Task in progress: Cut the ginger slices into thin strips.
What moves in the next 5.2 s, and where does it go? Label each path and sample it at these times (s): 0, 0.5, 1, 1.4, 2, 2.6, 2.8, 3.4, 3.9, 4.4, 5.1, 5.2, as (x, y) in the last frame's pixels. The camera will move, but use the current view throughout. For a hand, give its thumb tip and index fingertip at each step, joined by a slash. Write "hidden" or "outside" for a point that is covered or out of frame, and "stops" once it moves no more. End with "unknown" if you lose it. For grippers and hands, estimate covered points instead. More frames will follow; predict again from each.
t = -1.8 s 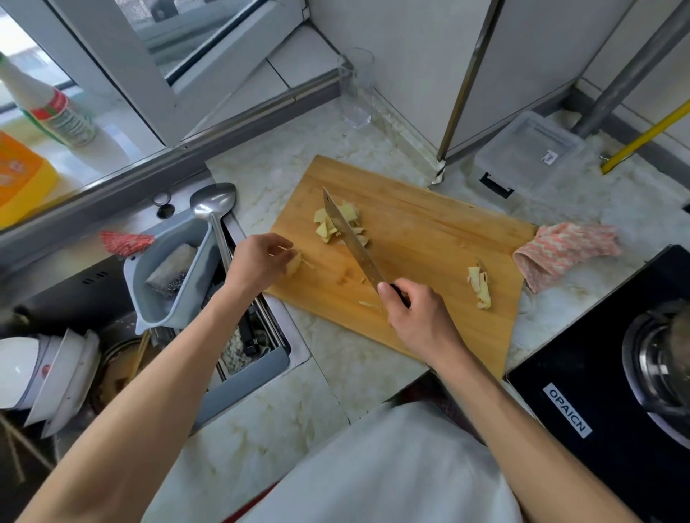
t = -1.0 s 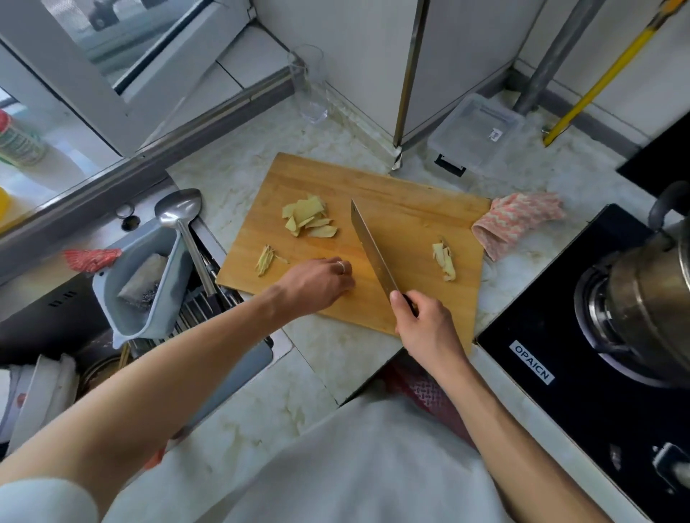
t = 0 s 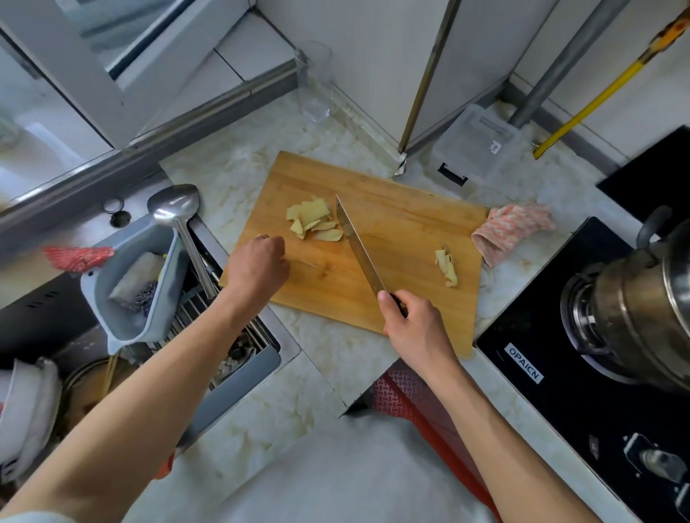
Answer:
steel cleaver with black handle: (365, 260) (347, 255) (373, 248) (378, 242) (400, 249) (404, 255) (405, 255) (390, 252) (397, 255) (402, 258) stops
small ginger slice: hidden hidden hidden hidden (366, 270) (401, 284) stops
oblong ginger slice: (329, 235) (329, 235) (329, 235) (329, 235) (329, 235) (329, 235) (329, 235) (335, 235) (343, 248) (360, 285) (367, 284) (369, 283)
left hand: (276, 257)/(279, 258) (267, 258)/(280, 238) (283, 242)/(293, 228) (305, 225)/(308, 227) (342, 269)/(347, 259) (360, 274)/(362, 265) (340, 259)/(346, 244) (341, 240)/(340, 228) (336, 239)/(339, 235) (351, 282)/(343, 272) (362, 261)/(366, 253) (345, 272)/(350, 261)
right hand: (381, 290)/(385, 320) (368, 285)/(374, 314) (390, 277)/(392, 301) (397, 271)/(397, 295) (419, 273)/(420, 297) (418, 280)/(422, 305) (420, 279)/(424, 305) (405, 273)/(409, 299) (412, 278)/(412, 300) (417, 282)/(415, 304) stops

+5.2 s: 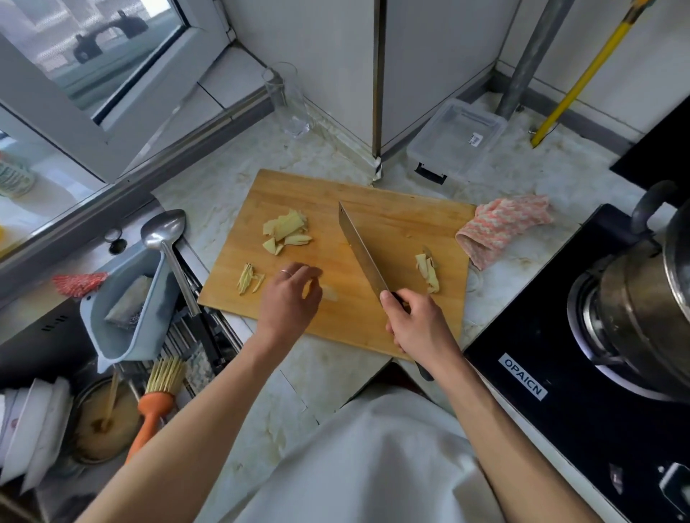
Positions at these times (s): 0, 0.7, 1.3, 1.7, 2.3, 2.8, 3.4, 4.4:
steel cleaver with black handle: (368, 264) (359, 271) (342, 287) (333, 294) (324, 295) (319, 295) (312, 292) (309, 289)
left hand: (314, 283)/(318, 272) (308, 292)/(314, 306) (325, 299)/(328, 288) (327, 310)/(334, 296) (324, 312)/(330, 306) (325, 312)/(333, 306) (325, 313)/(336, 304) (326, 313)/(333, 311)
right hand: (383, 290)/(389, 315) (377, 298)/(392, 323) (372, 310)/(385, 325) (358, 317)/(368, 326) (348, 318)/(362, 322) (343, 319)/(358, 326) (337, 318)/(352, 323) (331, 313)/(346, 315)

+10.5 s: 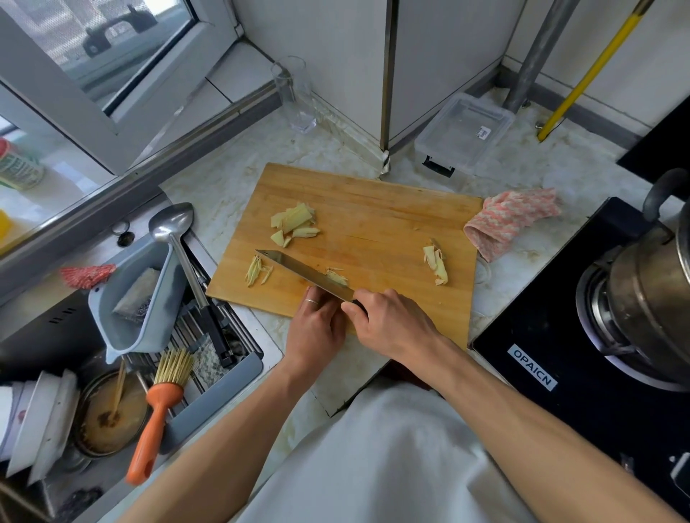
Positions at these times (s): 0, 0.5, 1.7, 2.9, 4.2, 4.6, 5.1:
left hand: (336, 307)/(344, 300) (336, 307)/(343, 302) (336, 309)/(344, 300) (338, 310)/(343, 304) (336, 310)/(343, 296) (337, 308)/(337, 291) (333, 313)/(336, 287)
right hand: (343, 300)/(358, 306) (340, 300)/(355, 304) (346, 300)/(359, 305) (342, 304)/(357, 306) (346, 305)/(360, 310) (355, 299)/(371, 313) (359, 298)/(373, 314)

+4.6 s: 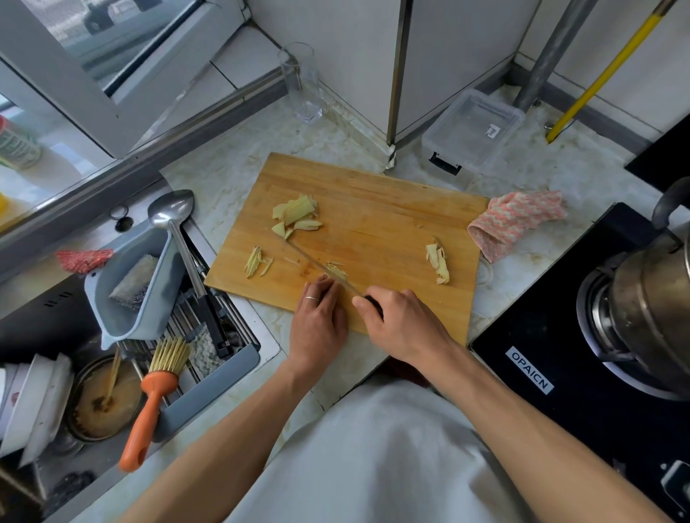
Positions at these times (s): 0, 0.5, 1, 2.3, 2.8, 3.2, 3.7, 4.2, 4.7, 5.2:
right hand: (356, 295)/(371, 310) (360, 294)/(373, 311) (356, 295)/(374, 309) (363, 295)/(381, 316) (352, 299)/(368, 310) (354, 301)/(369, 312) (351, 301)/(367, 309) (350, 298)/(362, 305) stops

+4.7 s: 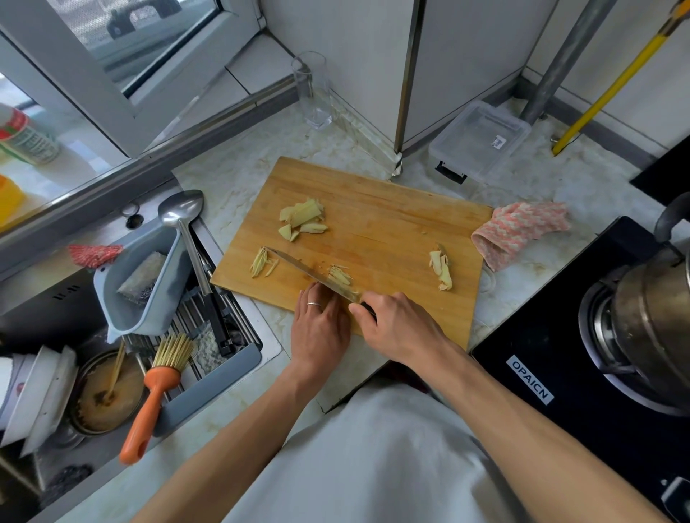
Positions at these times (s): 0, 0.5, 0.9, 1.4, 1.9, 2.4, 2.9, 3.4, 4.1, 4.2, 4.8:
steel cleaver with black handle: (326, 281) (326, 279) (326, 280) (324, 282) (328, 283) (322, 281) (361, 260) (364, 270) (304, 249) (303, 249) (320, 241)
bunch of thin ginger strips: (340, 276) (340, 276) (340, 276) (340, 276) (340, 276) (340, 276) (340, 276) (312, 269) (274, 260) stops
left hand: (337, 310)/(340, 291) (340, 307)/(342, 290) (341, 306)/(341, 295) (339, 311)/(338, 297) (339, 309)/(339, 292) (338, 308)/(339, 305) (343, 295)/(341, 267) (333, 286)/(339, 284) (257, 255)/(268, 249) (261, 258)/(272, 249) (285, 283)/(293, 271)
right hand: (351, 301)/(363, 308) (351, 300)/(361, 307) (348, 298)/(360, 307) (347, 304)/(360, 310) (357, 304)/(376, 322) (347, 303)/(362, 311) (383, 280)/(402, 308) (383, 280)/(387, 309) (325, 255)/(330, 283) (324, 254)/(325, 280) (338, 247)/(330, 267)

